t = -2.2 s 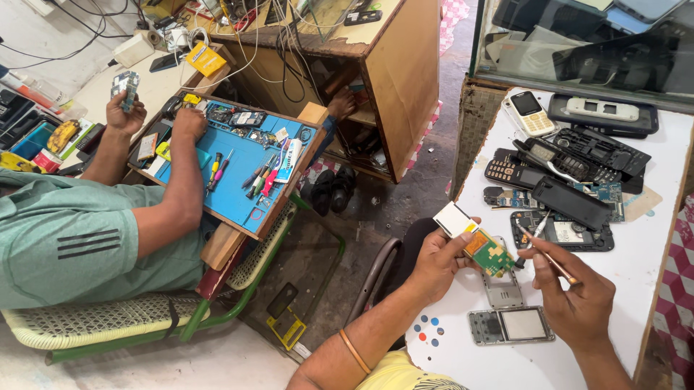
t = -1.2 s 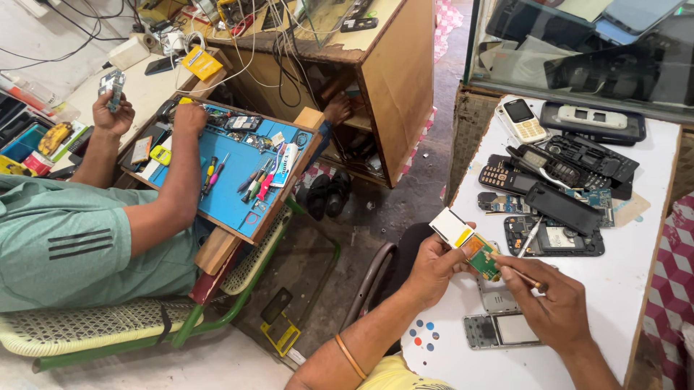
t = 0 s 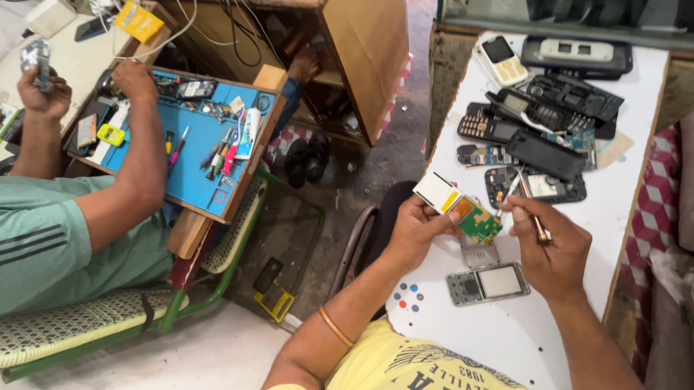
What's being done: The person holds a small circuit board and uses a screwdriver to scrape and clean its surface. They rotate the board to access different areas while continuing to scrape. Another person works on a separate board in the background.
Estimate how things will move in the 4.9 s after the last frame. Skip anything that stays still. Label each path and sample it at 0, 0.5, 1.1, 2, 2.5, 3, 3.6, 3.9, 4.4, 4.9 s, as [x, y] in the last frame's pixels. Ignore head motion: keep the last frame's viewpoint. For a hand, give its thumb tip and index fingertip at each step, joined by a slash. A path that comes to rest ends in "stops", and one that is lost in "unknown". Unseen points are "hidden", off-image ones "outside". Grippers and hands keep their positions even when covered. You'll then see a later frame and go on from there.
green phone circuit board with screen: [458, 208] [456, 210] [462, 220] [467, 227] stops
copper-colored precision screwdriver: [535, 213] [522, 202] [522, 212] [568, 244] [574, 245] [569, 248] [569, 252] [566, 258] [566, 252] [561, 247]
left hand: [455, 214]/[453, 196] [453, 216]/[455, 195] [455, 224]/[460, 205] [459, 230]/[466, 209] stops
right hand: [516, 211]/[513, 197] [502, 207]/[502, 191] [500, 223]/[499, 204] [548, 248]/[550, 232] [561, 244]/[555, 228] [564, 242]/[550, 233] [567, 245]/[549, 241] [559, 250]/[543, 249] [558, 249]/[545, 239] [547, 244]/[542, 231]

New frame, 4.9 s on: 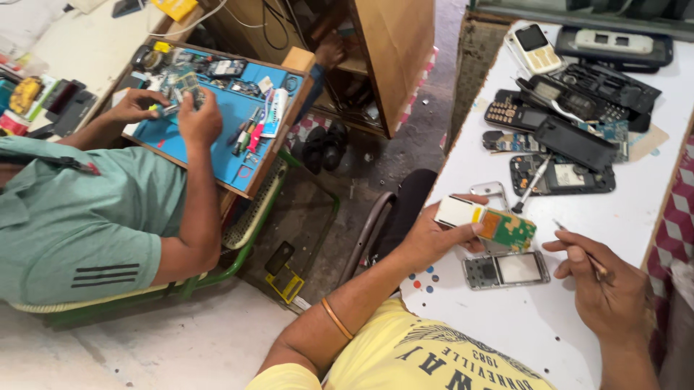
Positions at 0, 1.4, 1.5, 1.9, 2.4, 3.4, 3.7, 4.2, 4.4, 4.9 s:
green phone circuit board with screen: [486, 223] [491, 231] [490, 232] [489, 232] [489, 236] [490, 236] [490, 238] [489, 240] [489, 239] [483, 234]
copper-colored precision screwdriver: [583, 250] [565, 252] [564, 251] [563, 252] [562, 253] [565, 256] [570, 260] [575, 262] [574, 263] [569, 271]
left hand: [479, 228]/[485, 203] [483, 235]/[492, 206] [483, 235]/[491, 205] [482, 236]/[491, 206] [483, 240]/[492, 211] [481, 238]/[490, 203] [482, 242]/[489, 208] [481, 243]/[487, 219] [481, 241]/[487, 217] [474, 235]/[475, 213]
right hand: [570, 247]/[564, 233] [531, 268]/[545, 229] [531, 270]/[544, 231] [531, 268]/[544, 229] [527, 274]/[543, 232] [528, 275]/[545, 239] [530, 275]/[551, 243] [530, 276]/[555, 244] [533, 276]/[554, 245] [533, 280]/[554, 262]

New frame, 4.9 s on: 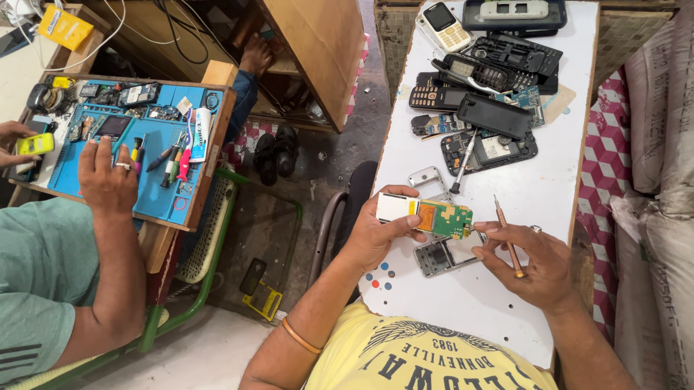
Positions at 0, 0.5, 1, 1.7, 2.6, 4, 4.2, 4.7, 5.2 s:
green phone circuit board with screen: [425, 216] [426, 217] [432, 219] [439, 228] [449, 240] [450, 222] stops
copper-colored precision screwdriver: [507, 237] [507, 239] [513, 231] [517, 231] [520, 234] [517, 218] stops
left hand: [416, 219]/[415, 196] [419, 221]/[415, 198] [422, 225]/[420, 202] [429, 238]/[427, 212] [421, 255]/[432, 247] [428, 224]/[431, 196] [428, 224]/[432, 199] stops
right hand: [479, 252]/[492, 232] [478, 254]/[491, 233] [486, 240]/[497, 222] [490, 240]/[499, 224] [492, 240]/[506, 228] [479, 244]/[501, 210] stops

